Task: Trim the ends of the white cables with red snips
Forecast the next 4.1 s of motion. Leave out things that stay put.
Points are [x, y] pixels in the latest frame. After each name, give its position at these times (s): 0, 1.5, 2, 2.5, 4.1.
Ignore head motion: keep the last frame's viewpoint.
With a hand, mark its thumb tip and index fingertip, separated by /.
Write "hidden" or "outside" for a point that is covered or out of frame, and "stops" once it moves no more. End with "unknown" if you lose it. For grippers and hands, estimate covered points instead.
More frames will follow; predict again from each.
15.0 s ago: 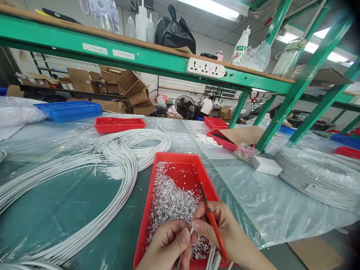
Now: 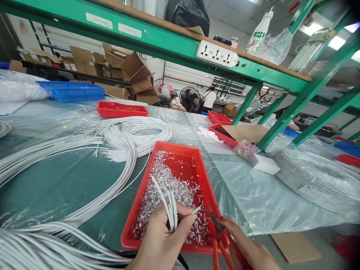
left hand: [190, 212]/[191, 219] [191, 224]/[179, 225] [193, 235]/[186, 236] [185, 227]/[186, 237] [195, 226]/[189, 230]

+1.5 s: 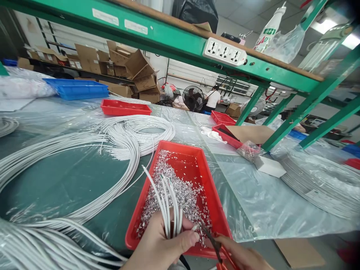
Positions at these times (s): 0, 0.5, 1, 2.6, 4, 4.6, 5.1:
red-handled snips: hidden hidden [214, 232] [216, 230] hidden [213, 215] [215, 222]
bunch of white cables: [172, 216] [178, 216] [177, 214] [180, 212] [166, 203] [174, 213] [177, 209]
left hand: [198, 228]/[184, 228] [200, 240]/[192, 239] [192, 231]/[192, 240] [202, 229]/[194, 233] [181, 209]/[186, 212] [190, 221]/[191, 219] [196, 221]/[195, 226]

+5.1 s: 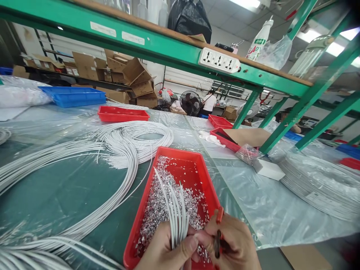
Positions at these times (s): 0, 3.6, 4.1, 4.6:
red-handled snips: [218, 235] [212, 216] [216, 212] [216, 209]
bunch of white cables: [178, 223] [177, 213] [169, 208] [179, 215]
right hand: [201, 233]/[207, 249] [200, 250]/[196, 230] [195, 252]/[204, 237] [198, 250]/[201, 236]

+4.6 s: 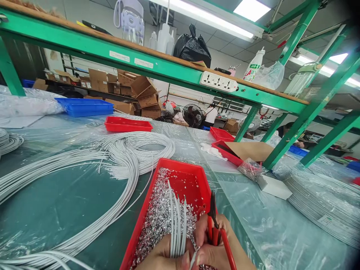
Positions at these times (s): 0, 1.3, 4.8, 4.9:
red-handled snips: [215, 227] [225, 226] hidden hidden
left hand: [190, 252]/[180, 268] [193, 246]/[192, 249] [198, 239]/[197, 251] [197, 240]/[200, 254]
right hand: outside/[200, 257] [194, 239]/[204, 235] unknown

